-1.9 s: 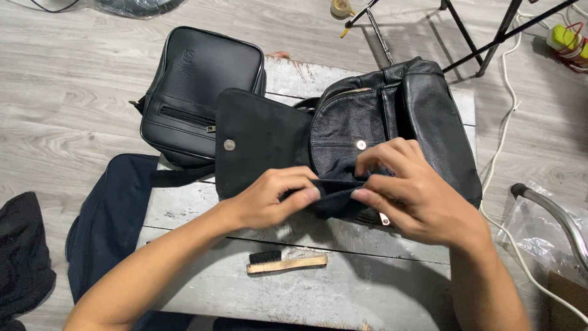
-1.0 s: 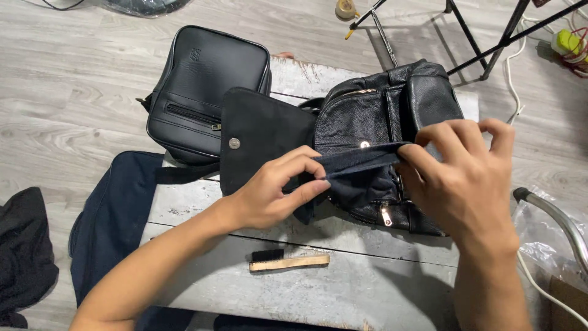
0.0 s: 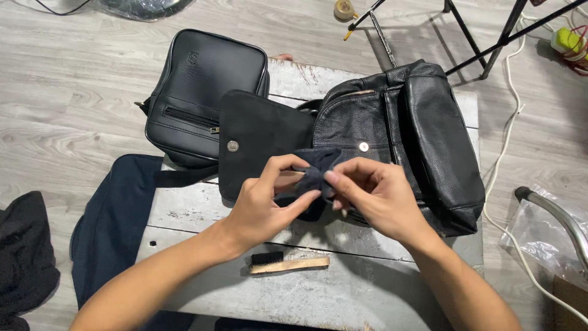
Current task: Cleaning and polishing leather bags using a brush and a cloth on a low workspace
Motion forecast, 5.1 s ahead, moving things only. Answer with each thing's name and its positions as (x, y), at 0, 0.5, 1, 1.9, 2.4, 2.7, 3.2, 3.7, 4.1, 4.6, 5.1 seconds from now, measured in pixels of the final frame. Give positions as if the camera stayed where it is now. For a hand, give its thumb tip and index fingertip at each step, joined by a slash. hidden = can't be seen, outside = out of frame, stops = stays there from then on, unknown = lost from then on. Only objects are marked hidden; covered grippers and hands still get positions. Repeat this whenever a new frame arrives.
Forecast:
dark navy cloth: (317, 178) (322, 172) (324, 191) (364, 197) (337, 232) (322, 185) (325, 180) (323, 191) (323, 194) (327, 193) (356, 133)
left hand: (315, 192)/(308, 160) (310, 207)/(317, 159) (310, 215)/(337, 207) (285, 188)/(307, 161) (286, 181)/(312, 157) (298, 115)/(310, 111) (301, 121)/(313, 115) (290, 224)/(286, 213) (294, 223)/(291, 218) (284, 212)/(291, 202) (291, 141)/(297, 134)
right hand: (333, 179)/(329, 180) (320, 198)/(312, 192) (354, 199)/(330, 197) (421, 237)/(448, 215) (410, 216)/(408, 150) (374, 145)/(371, 133) (381, 141)/(370, 131) (345, 237)/(346, 227) (339, 234)/(344, 234) (370, 226)/(370, 220) (409, 166)/(401, 151)

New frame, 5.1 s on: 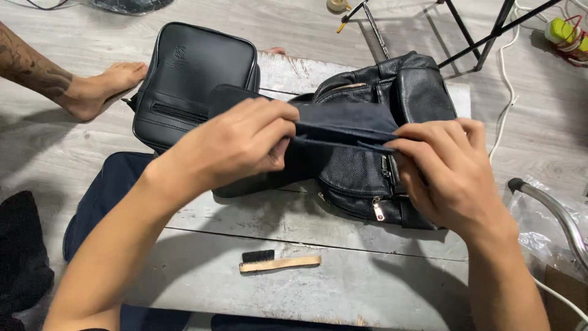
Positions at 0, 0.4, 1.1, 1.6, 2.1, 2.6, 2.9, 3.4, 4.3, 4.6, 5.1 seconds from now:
dark navy cloth: (345, 127) (338, 139) (317, 155) (332, 156) (328, 154) (360, 171) (332, 193) (338, 178) (365, 175) (391, 138) (332, 133)
left hand: (280, 135)/(286, 129) (283, 117)/(288, 111) (309, 129)/(306, 102) (320, 131)/(314, 123) (376, 186)/(381, 182) (332, 191)/(363, 190) (333, 159)/(348, 147) (308, 134)/(318, 125) (352, 212)/(353, 203) (313, 199)/(321, 183) (306, 178)/(301, 143)
right hand: (400, 160)/(392, 144) (394, 134)/(389, 124) (319, 190)/(332, 134) (336, 171)/(357, 121) (413, 151)/(355, 152) (397, 151)/(367, 173) (368, 235)/(339, 170) (359, 182)/(357, 167) (366, 181)/(362, 175) (386, 125)/(400, 119) (346, 149)/(319, 113)

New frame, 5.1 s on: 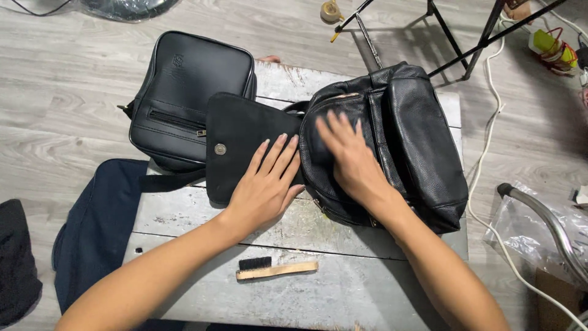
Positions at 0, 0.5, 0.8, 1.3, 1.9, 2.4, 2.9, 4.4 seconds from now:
dark navy cloth: (329, 140) (354, 179) (347, 116) (372, 206) (485, 203) (471, 202) (467, 198) (466, 199)
black leather backpack: (379, 147) (379, 147) (379, 147) (379, 147) (381, 155) (389, 158) (382, 153) (378, 154)
left hand: (305, 184)/(300, 149) (305, 186)/(302, 148) (307, 185)/(302, 148) (306, 188)/(301, 148) (235, 150)/(198, 157) (354, 139)/(332, 154) (359, 146)/(356, 149) (353, 203)/(350, 140)
right hand: (343, 155)/(316, 120) (388, 184)/(344, 156) (357, 122)/(336, 101) (398, 232)/(359, 215) (491, 160)/(494, 164) (449, 170)/(462, 179) (445, 166)/(460, 172) (446, 169)/(458, 177)

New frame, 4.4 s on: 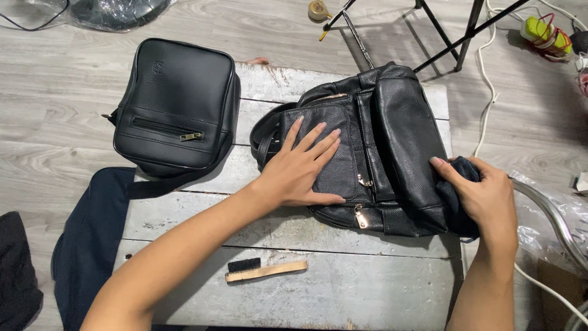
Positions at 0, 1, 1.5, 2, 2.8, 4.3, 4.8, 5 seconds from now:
dark navy cloth: (457, 195) (456, 195) (454, 195) (435, 204) (415, 226) hidden hidden (431, 151)
black leather backpack: (363, 153) (364, 152) (365, 151) (345, 159) (319, 173) (334, 170) stops
left hand: (341, 202)/(336, 139) (298, 128)/(267, 120) (316, 130)/(282, 126) (292, 127)/(273, 128) (268, 136)/(239, 123) (259, 149)/(245, 116) (257, 147)/(242, 137) (258, 143)/(243, 134)
right hand: (435, 164)/(449, 173) (436, 163)/(441, 175) (436, 163)/(438, 178) (408, 179)/(408, 186) (378, 202)/(394, 215) (425, 174)/(430, 132) (430, 168)/(430, 137) (418, 171)/(415, 144)

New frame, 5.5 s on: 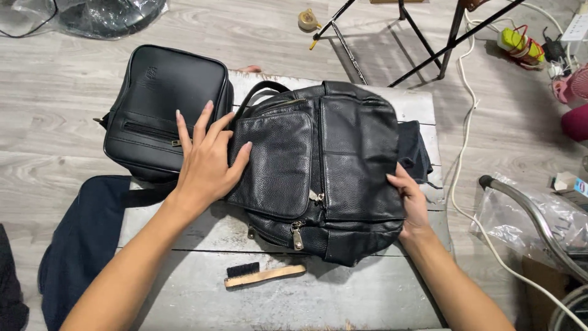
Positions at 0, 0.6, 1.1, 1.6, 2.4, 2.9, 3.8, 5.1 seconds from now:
wooden brush with black bristles: (263, 274) (263, 274) (263, 274) (263, 274) (263, 274) (283, 306) (408, 166) (349, 123)
left hand: (249, 145)/(232, 135) (355, 272)/(372, 218) (362, 271)/(377, 220) (372, 267)/(382, 213) (360, 223)/(373, 209) (365, 230)/(373, 216) (344, 245)/(356, 231) (347, 257)/(358, 238)
right hand: (390, 179)/(385, 153) (391, 185)/(403, 154) (349, 145)/(350, 106) (341, 143)/(339, 105) (286, 286)/(271, 262) (319, 303)/(305, 289) (384, 184)/(390, 197) (355, 130)/(354, 115)

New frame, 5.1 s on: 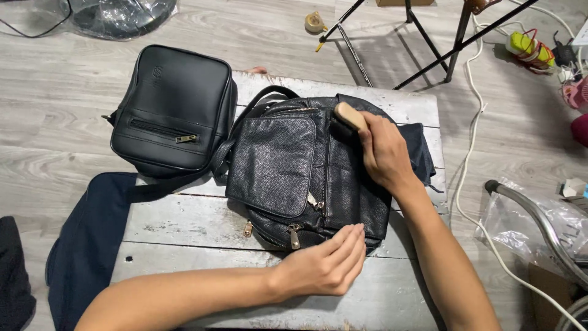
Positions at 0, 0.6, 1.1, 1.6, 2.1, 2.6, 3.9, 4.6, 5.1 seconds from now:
wooden brush with black bristles: (355, 123) (355, 121) (349, 136) (350, 141) (350, 183) (353, 190) (359, 173) (359, 136) (363, 210)
right hand: (362, 131)/(361, 115) (366, 126)/(366, 118) (356, 142)/(358, 128) (361, 145)/(352, 126) (358, 190)/(349, 169) (360, 198)/(352, 177) (369, 185)/(362, 161) (363, 144)/(368, 124) (373, 235)/(368, 209)

